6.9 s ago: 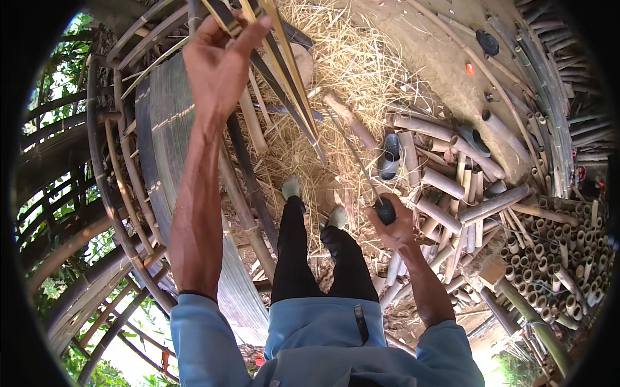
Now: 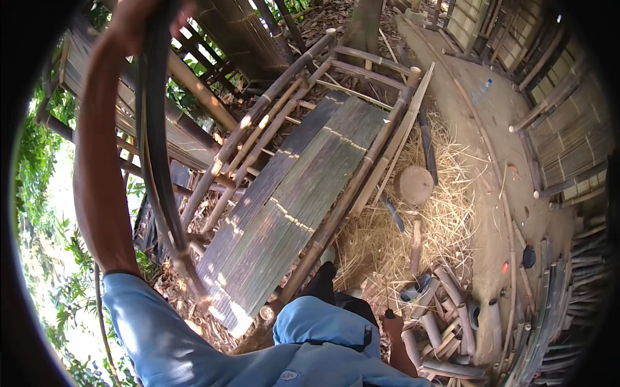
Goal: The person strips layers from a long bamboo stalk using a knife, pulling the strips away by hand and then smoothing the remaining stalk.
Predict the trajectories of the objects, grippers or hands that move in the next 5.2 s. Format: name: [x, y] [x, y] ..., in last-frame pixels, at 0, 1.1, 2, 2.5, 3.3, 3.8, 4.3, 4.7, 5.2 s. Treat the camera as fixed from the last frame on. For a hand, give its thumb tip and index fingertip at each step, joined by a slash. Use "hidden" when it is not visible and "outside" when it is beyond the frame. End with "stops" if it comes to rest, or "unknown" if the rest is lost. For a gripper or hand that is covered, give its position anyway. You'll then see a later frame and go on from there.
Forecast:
machete with black handle: [389, 312] [381, 292] [366, 272] [370, 276] [376, 275] [396, 266] [430, 277] [417, 256] [426, 165]
bunch of split bamboo strips: [153, 116] [268, 158] [264, 168] [269, 168] [268, 161] hidden hidden hidden hidden
narrow dark bamboo slat: [401, 145] [401, 145] [401, 145] [401, 145] [401, 145] [401, 145] [401, 153] [408, 139] [415, 121]
left hand: outside [270, 160]/[264, 165] [264, 170]/[255, 175] [268, 165]/[267, 170] [268, 169]/[261, 167] [369, 221]/[369, 216] [368, 211]/[367, 201] [379, 197]/[375, 198] [351, 248]/[348, 243]
right hand: [379, 317]/[384, 322] [377, 309]/[387, 312] [363, 295]/[371, 300] [366, 295]/[379, 297] [367, 288]/[379, 290] [393, 287]/[403, 287] [418, 286]/[426, 292] [413, 281]/[422, 281] [419, 167]/[414, 173]

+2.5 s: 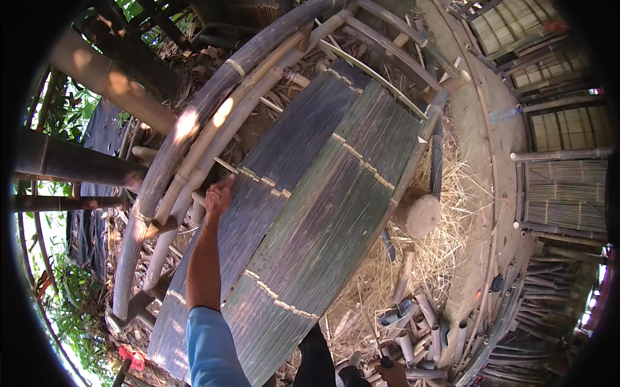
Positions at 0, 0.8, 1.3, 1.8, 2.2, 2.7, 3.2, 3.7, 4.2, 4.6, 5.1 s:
machete with black handle: [376, 339] [384, 340] [397, 318] [424, 322] [415, 301] [471, 231] [525, 254] [457, 298] [492, 330] [570, 309] [586, 297]
narrow dark bamboo slat: [452, 196] [452, 196] [452, 196] [421, 173] [452, 178] [539, 265] [568, 178] [560, 200] [492, 198] [494, 170] [483, 196]
left hand: [233, 178]/[228, 181] [236, 195]/[223, 189] [374, 266]/[375, 259] [359, 229]/[359, 217] [388, 233]/[381, 231] [383, 352]/[377, 343] [366, 324]/[363, 297] unknown
right hand: [377, 366]/[385, 360] [377, 358]/[386, 355] [396, 345]/[404, 341] [416, 337]/[421, 339] [411, 331]/[419, 330] [466, 234]/[455, 237] [516, 254]/[516, 252] [423, 331]/[439, 324] [455, 381]/[467, 365] [533, 350]/[529, 333] unknown

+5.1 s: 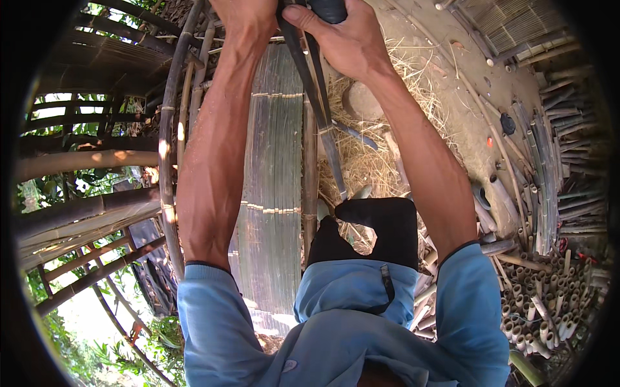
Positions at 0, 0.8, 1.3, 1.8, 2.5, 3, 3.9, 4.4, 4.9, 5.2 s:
machete with black handle: [327, 10] [422, 32] [393, 38] [447, 93] [391, 146] [364, 168] [367, 161] [376, 159] [403, 202] [382, 187]
narrow dark bamboo slat: [302, 53] [246, 134] [349, 75] [363, 76] [363, 82] [345, 98] [331, 119] [198, 195] [148, 159] [139, 152]
left hand: outside [85, 95]/[120, 108] [356, 72]/[324, 27] [391, 90]/[388, 80] [396, 58]/[390, 61] [400, 54]/[387, 54] [306, 40]/[325, 50] unknown
right hand: [286, 12]/outside [390, 19]/[400, 16] [351, 26]/[356, 18] [442, 135]/[448, 128] [397, 169]/[400, 162] [367, 177]/[369, 179] [385, 181]/[391, 172] [399, 180]/[403, 170] [407, 199]/[416, 194] [394, 204]/[405, 200]

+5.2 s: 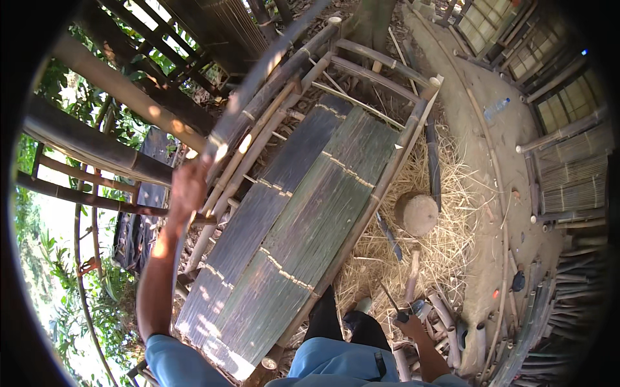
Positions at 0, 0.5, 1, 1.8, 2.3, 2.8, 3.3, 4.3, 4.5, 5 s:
machete with black handle: [392, 303] [401, 315] [390, 307] [387, 308] [389, 307] [398, 307] [430, 308] [427, 249] [420, 247] [455, 221]
narrow dark bamboo slat: [208, 155] [241, 187] [253, 179] [254, 186] [253, 180] hidden hidden hidden hidden hidden
wide dark bamboo stalk: [411, 145] [411, 145] [411, 145] [411, 145] [411, 145] [411, 145] [409, 188] [504, 244] [513, 260] [525, 196]
left hand: [207, 155]/[207, 168] [237, 191]/[230, 197] [250, 181]/[245, 186] [254, 186]/[246, 188] [251, 190]/[237, 184] [359, 255]/[360, 247] [355, 242]/[351, 225] [382, 340]/[374, 330] [361, 368]/[350, 355] [323, 318]/[314, 291]
right hand: [394, 323]/[404, 322] [401, 337]/[409, 332] [391, 332]/[396, 337] [386, 331]/[393, 338] [386, 330]/[391, 337] [392, 331]/[402, 332] [419, 327]/[428, 327] [423, 254]/[417, 260] [425, 246]/[415, 246] [439, 218]/[446, 214]

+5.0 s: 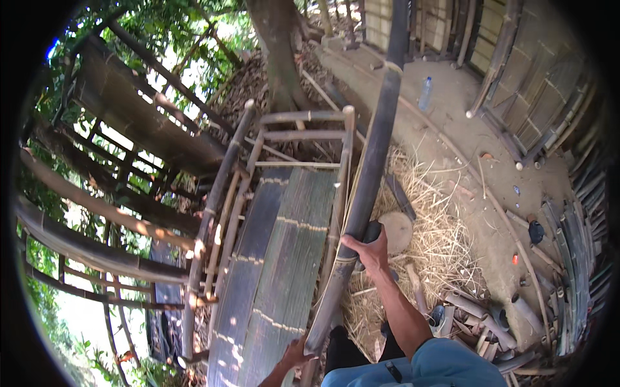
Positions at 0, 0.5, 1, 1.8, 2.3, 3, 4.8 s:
machete with black handle: [372, 230] [354, 276] [368, 314] [350, 378] [349, 372] [297, 366] [349, 383]
wide dark bamboo stalk: [368, 179] [213, 175] [219, 314] outside outside outside outside
right hand: [348, 237]/[363, 229] [325, 318]/[356, 285] [378, 346]/[388, 331] [346, 384]/[356, 375] [343, 385]/[352, 376] outside/[348, 382] outside/[356, 380]

